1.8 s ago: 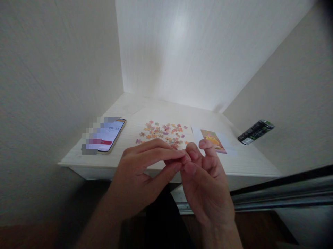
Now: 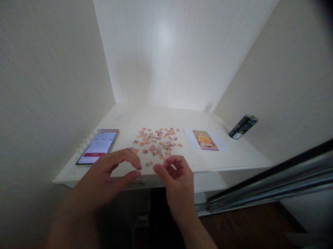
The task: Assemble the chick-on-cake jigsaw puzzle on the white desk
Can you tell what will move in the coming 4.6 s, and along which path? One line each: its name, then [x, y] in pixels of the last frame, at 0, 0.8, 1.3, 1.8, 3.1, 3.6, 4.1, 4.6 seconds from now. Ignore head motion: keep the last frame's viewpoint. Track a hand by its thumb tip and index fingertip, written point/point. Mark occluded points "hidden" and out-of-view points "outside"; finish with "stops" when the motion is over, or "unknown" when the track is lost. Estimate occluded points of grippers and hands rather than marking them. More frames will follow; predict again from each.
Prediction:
orange puzzle piece: [180, 145] [180, 145] [180, 145] [180, 145] [180, 145] [180, 145] [180, 145] [177, 138]
left hand: [139, 170]/[139, 169] [141, 158]/[148, 156] [152, 162]/[154, 150] [153, 161]/[150, 147] [112, 187]/[118, 193] unknown
right hand: [160, 163]/[169, 164] [173, 136]/[171, 135] [174, 137]/[172, 136] [178, 134]/[178, 133] [180, 138]/[174, 135] [175, 136]/[170, 135] [181, 136]/[179, 136] [183, 142]/[179, 142]

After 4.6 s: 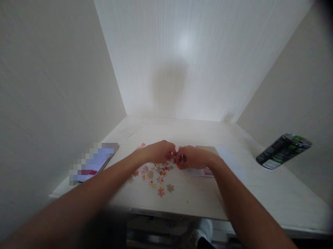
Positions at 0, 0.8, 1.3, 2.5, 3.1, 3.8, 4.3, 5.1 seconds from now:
orange puzzle piece: [176, 159] [173, 145] [174, 146] [180, 146] [184, 161] [182, 163] [182, 163] [181, 160]
left hand: [168, 156]/[175, 159] [172, 147]/[171, 148] [175, 146]/[172, 146] [177, 152]/[172, 149] [175, 160]/[180, 157] [175, 162]/[179, 161] stops
right hand: [182, 167]/[178, 166] [174, 147]/[172, 146] [175, 146]/[175, 146] [179, 145]/[179, 144] [184, 160]/[182, 161] [184, 165]/[181, 160] [184, 165]/[181, 160] [185, 160]/[180, 158]

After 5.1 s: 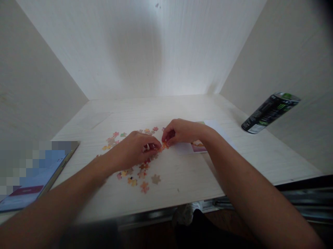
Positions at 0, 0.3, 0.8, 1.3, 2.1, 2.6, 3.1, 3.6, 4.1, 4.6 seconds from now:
pink puzzle piece: hidden hidden [136, 137] [136, 137] [136, 137] [136, 137] [136, 137] [132, 136] [122, 187] [122, 179]
left hand: [158, 151]/[161, 150] [154, 148]/[159, 147] [126, 133]/[134, 134] [144, 160]/[147, 158] [101, 141]/[113, 139] [113, 148]/[115, 146] [117, 142]/[118, 141] [119, 137]/[123, 136] [98, 193]/[103, 195] [99, 189]/[107, 191]
right hand: [169, 144]/[164, 143] [169, 142]/[163, 141] [160, 149]/[159, 146] [165, 144]/[160, 144] [169, 121]/[163, 119] [168, 121]/[162, 120] [162, 124]/[158, 124] [118, 186]/[115, 179] [139, 158]/[133, 161] [116, 170]/[117, 169]

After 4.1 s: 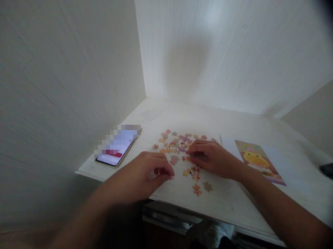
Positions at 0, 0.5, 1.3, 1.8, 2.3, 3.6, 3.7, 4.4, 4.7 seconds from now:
pink puzzle piece: [171, 177] [167, 170] [170, 175] [168, 174] [167, 175] [167, 176] [167, 176] [168, 179] [169, 188]
pink puzzle piece: [174, 160] [171, 161] [170, 176] [169, 175] [170, 176] [169, 177] [169, 177] [169, 179] [169, 187]
left hand: [170, 174]/[175, 178] [163, 171]/[168, 175] [166, 178]/[167, 178] [166, 177]/[165, 178] [166, 180]/[171, 179] [162, 177]/[166, 180] [162, 178]/[166, 181] [163, 181]/[168, 184] [164, 187]/[166, 190]
right hand: [193, 158]/[187, 158] [175, 161]/[174, 160] [175, 178]/[165, 182] [172, 181]/[168, 182] [173, 178]/[170, 178] [199, 154]/[194, 153] [199, 156]/[194, 155] [184, 147]/[178, 145] [176, 152]/[172, 150]

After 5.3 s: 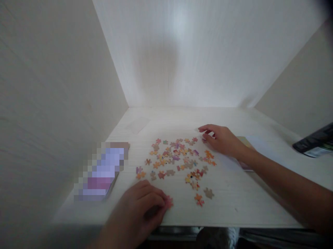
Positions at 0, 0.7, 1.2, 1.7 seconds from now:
pink puzzle piece: [168, 201] [168, 193] [167, 192] [162, 190]
pink puzzle piece: [170, 203] [171, 193] [170, 192] [165, 191]
pale pink puzzle piece: hidden [182, 139] [176, 147] [166, 185]
left hand: [165, 206]/[168, 211] [167, 197]/[166, 197] [166, 197]/[166, 196] [163, 194]/[166, 195]
right hand: [205, 135]/[199, 131] [185, 141]/[178, 139] [180, 151]/[176, 148] [175, 183]/[169, 188]

